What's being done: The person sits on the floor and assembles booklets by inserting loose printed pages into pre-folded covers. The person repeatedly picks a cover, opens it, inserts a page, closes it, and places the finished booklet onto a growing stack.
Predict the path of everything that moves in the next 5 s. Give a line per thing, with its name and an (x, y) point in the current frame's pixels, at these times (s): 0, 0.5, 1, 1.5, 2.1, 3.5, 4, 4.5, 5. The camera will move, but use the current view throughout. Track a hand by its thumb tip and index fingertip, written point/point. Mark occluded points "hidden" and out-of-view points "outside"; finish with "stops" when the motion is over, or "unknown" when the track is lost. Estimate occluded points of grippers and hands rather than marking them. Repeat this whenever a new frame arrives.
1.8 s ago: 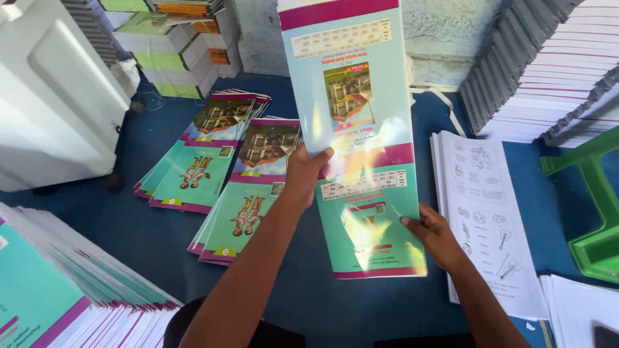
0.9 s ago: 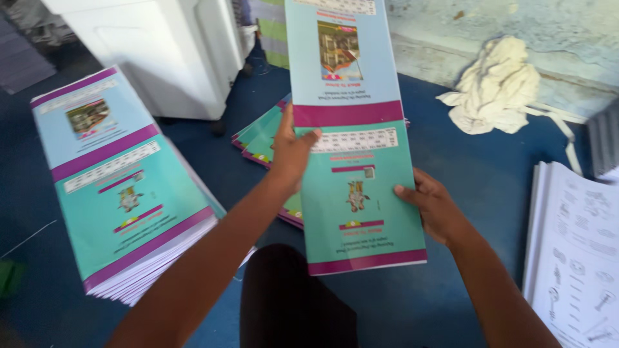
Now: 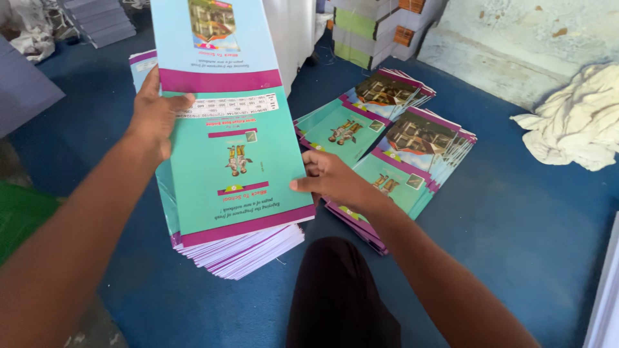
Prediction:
teal and blue booklet with purple bands: (221, 81) (179, 96) (183, 109) (182, 109) (184, 111) (332, 159) stops
left hand: (192, 99)/(177, 63) (164, 110)/(149, 84) (168, 126)/(153, 110) (169, 128)/(160, 113) (169, 132)/(159, 120) (297, 112)/(282, 81) (433, 179)/(418, 178) (420, 231)/(409, 207) (425, 247)/(412, 211)
right hand: (292, 184)/(290, 172) (265, 171)/(267, 165) (262, 177)/(264, 171) (261, 177)/(262, 159) (262, 181)/(266, 155) (452, 221)/(460, 213) (496, 259)/(502, 253) (498, 291)/(507, 285) (504, 296)/(513, 288)

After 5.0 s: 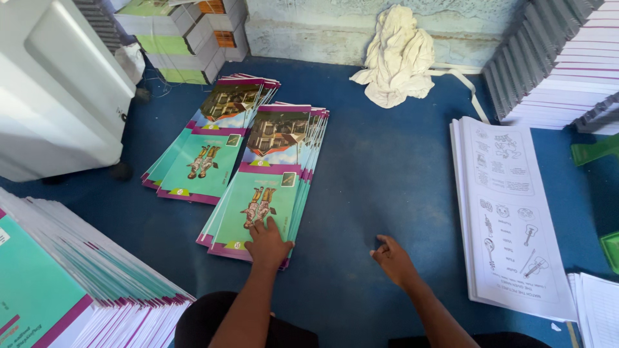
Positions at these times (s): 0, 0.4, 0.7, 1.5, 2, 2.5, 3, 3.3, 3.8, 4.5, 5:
folded teal and blue booklet cover: (268, 169) (269, 168) (270, 166) (312, 156) (377, 165) (377, 189) (380, 184) (384, 185) (386, 188) stops
left hand: (293, 246)/(267, 218) (285, 233)/(279, 220) (285, 228)/(280, 215) (299, 207)/(294, 190) (337, 211)/(343, 202) (355, 272)/(346, 240) (351, 277)/(347, 241) (357, 283)/(352, 248) (361, 281)/(366, 268) (397, 299)/(394, 277) (385, 279)/(387, 273)
right hand: (372, 251)/(378, 237) (372, 253)/(379, 237) (373, 253)/(380, 237) (372, 253)/(381, 235) (398, 238)/(385, 244) (409, 258)/(413, 252) (415, 270)/(426, 254) (421, 273)/(431, 263) (428, 267)/(429, 268) (427, 265)/(425, 266) (422, 271)/(414, 264)

